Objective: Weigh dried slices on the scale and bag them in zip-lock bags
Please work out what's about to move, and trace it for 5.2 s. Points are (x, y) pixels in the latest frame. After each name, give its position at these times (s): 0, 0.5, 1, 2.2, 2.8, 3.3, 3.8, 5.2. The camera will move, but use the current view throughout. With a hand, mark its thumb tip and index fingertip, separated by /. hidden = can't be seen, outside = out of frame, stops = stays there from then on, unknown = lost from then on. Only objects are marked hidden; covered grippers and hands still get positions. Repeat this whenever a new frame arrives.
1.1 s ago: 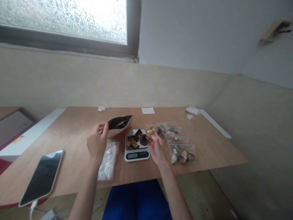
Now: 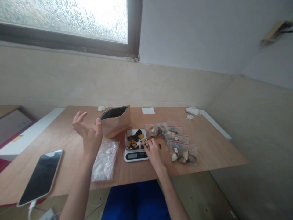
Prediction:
dark-edged dried slice: hidden hidden hidden (153, 150) (158, 148) (159, 147) (147, 141) (141, 144)
left hand: (99, 120)/(89, 112) (107, 145)/(103, 139) (114, 153)/(114, 149) stops
right hand: (146, 144)/(144, 145) (156, 146)/(154, 143) (157, 147)/(155, 142) (156, 140)/(153, 138) (156, 147)/(153, 146) (160, 150)/(157, 143) (148, 145)/(147, 138) (157, 157)/(151, 156)

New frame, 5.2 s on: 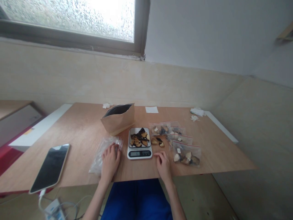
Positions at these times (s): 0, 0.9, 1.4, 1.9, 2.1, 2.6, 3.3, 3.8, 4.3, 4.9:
large dark dried slice: hidden hidden hidden hidden hidden hidden hidden (126, 139) (126, 155) (122, 159)
curved dark dried slice: hidden hidden hidden hidden hidden hidden hidden hidden (135, 170) (135, 178)
left hand: (118, 150)/(118, 146) (119, 149)/(118, 146) (118, 150)/(118, 146) (118, 149)/(118, 146) (118, 150)/(118, 146) (118, 150)/(118, 146) (131, 146)/(130, 141) (125, 143)/(126, 142) (124, 160)/(124, 160) (119, 160)/(118, 160)
right hand: (159, 156)/(153, 155) (148, 137)/(148, 136) (163, 134)/(163, 134) (159, 142)/(158, 140) (159, 141)/(158, 141) (151, 137)/(150, 137) (154, 139)/(154, 140) (158, 143)/(158, 144) (156, 148)/(155, 148) (135, 181)/(132, 177)

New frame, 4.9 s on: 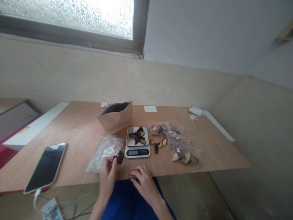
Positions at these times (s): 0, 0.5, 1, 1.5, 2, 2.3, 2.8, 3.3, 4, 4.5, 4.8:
large dark dried slice: (119, 158) (123, 164) (124, 166) (125, 165) (125, 166) (126, 166) (126, 166) (146, 167) (157, 157) (164, 150) (164, 150)
curved dark dried slice: (132, 177) (157, 148) (157, 148) (157, 148) (157, 148) (157, 144) (146, 138) hidden hidden hidden hidden
tan dried slice: (152, 142) (152, 142) (152, 142) (133, 142) (133, 140) (133, 140) (133, 140) hidden hidden hidden hidden
thin brown dried slice: hidden hidden hidden hidden hidden hidden hidden hidden hidden (142, 130) (157, 132)
left hand: (117, 159)/(116, 159) (121, 162)/(118, 163) (125, 164)/(121, 162) (125, 165)/(122, 162) (125, 165)/(122, 162) (125, 165)/(123, 163) (126, 166)/(123, 163) (146, 170)/(142, 164) (158, 171)/(159, 172) (138, 177)/(140, 183) (133, 172)/(136, 178)
right hand: (133, 180)/(130, 176) (161, 151)/(157, 149) (153, 143)/(153, 141) (133, 143)/(131, 143) (155, 150)/(155, 146) (158, 146)/(156, 147) (146, 139)/(143, 136) (169, 144)/(167, 139) (161, 146)/(161, 142) (142, 129)/(140, 128) (155, 132)/(154, 130)

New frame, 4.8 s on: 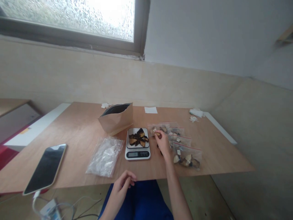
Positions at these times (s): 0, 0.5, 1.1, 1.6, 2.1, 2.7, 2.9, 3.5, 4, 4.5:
clear zip-lock bag: hidden hidden hidden (106, 154) (111, 151) (119, 150) (121, 142) (124, 139) (126, 142) (126, 144)
thin brown dried slice: (157, 134) (155, 141) stops
small dried slice: (159, 146) (159, 146) (151, 133) hidden hidden hidden hidden hidden hidden hidden
bunch of dried slices: hidden hidden hidden hidden hidden hidden hidden (145, 142) (143, 135) (132, 141)
left hand: (133, 175)/(136, 180) (140, 180)/(143, 186) (137, 178)/(140, 184) (117, 165)/(117, 162) (117, 159)/(116, 161) (111, 150)/(111, 147) (116, 140)/(116, 140) (119, 135)/(119, 140) (122, 138)/(122, 141) (123, 139)/(123, 143)
right hand: (156, 133)/(154, 132) (163, 144)/(161, 140) (150, 135)/(151, 130) (145, 134)/(142, 132) (131, 160)/(128, 158) (136, 152)/(133, 159) (150, 144)/(148, 142) (144, 143)/(143, 138) (143, 136)/(143, 135) (131, 143)/(127, 132)

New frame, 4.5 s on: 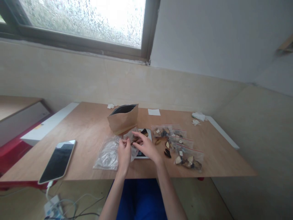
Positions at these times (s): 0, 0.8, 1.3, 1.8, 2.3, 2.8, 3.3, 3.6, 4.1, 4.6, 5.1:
clear zip-lock bag: (131, 143) (129, 142) (129, 142) (131, 142) (131, 144) (125, 142) (120, 141) (122, 142) (130, 144) (134, 148) (128, 144)
bunch of dried slices: hidden (137, 136) (145, 129) (136, 135) (133, 141) hidden hidden hidden hidden hidden hidden
bunch of dried slices: hidden hidden hidden hidden hidden hidden (136, 139) (139, 133) (131, 139) (133, 141) hidden
right hand: (136, 142)/(132, 132) (134, 137)/(134, 134) (141, 126)/(140, 126) (134, 126)/(133, 130) (130, 133)/(129, 133) (135, 134)/(129, 137) (133, 144)/(135, 135) (135, 137)/(137, 129) (135, 140)/(131, 134) (131, 139)/(129, 142) (143, 141)/(142, 136)

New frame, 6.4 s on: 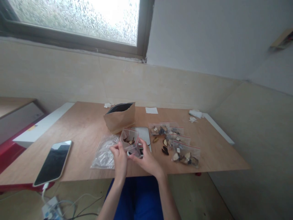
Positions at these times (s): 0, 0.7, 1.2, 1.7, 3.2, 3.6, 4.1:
clear zip-lock bag: (130, 142) (139, 148) (139, 148) (138, 149) (137, 151) stops
left hand: (121, 141)/(120, 146) (128, 140)/(131, 141) (122, 140)/(123, 139) (120, 142)/(122, 143) (128, 146)/(128, 146) (128, 146)/(128, 145) (132, 146)/(131, 146)
right hand: (132, 154)/(138, 137) (155, 138)/(149, 138) (158, 140)/(151, 140) (158, 140)/(152, 143) (147, 143)/(146, 143) (146, 144)/(144, 145) (144, 145)/(143, 146)

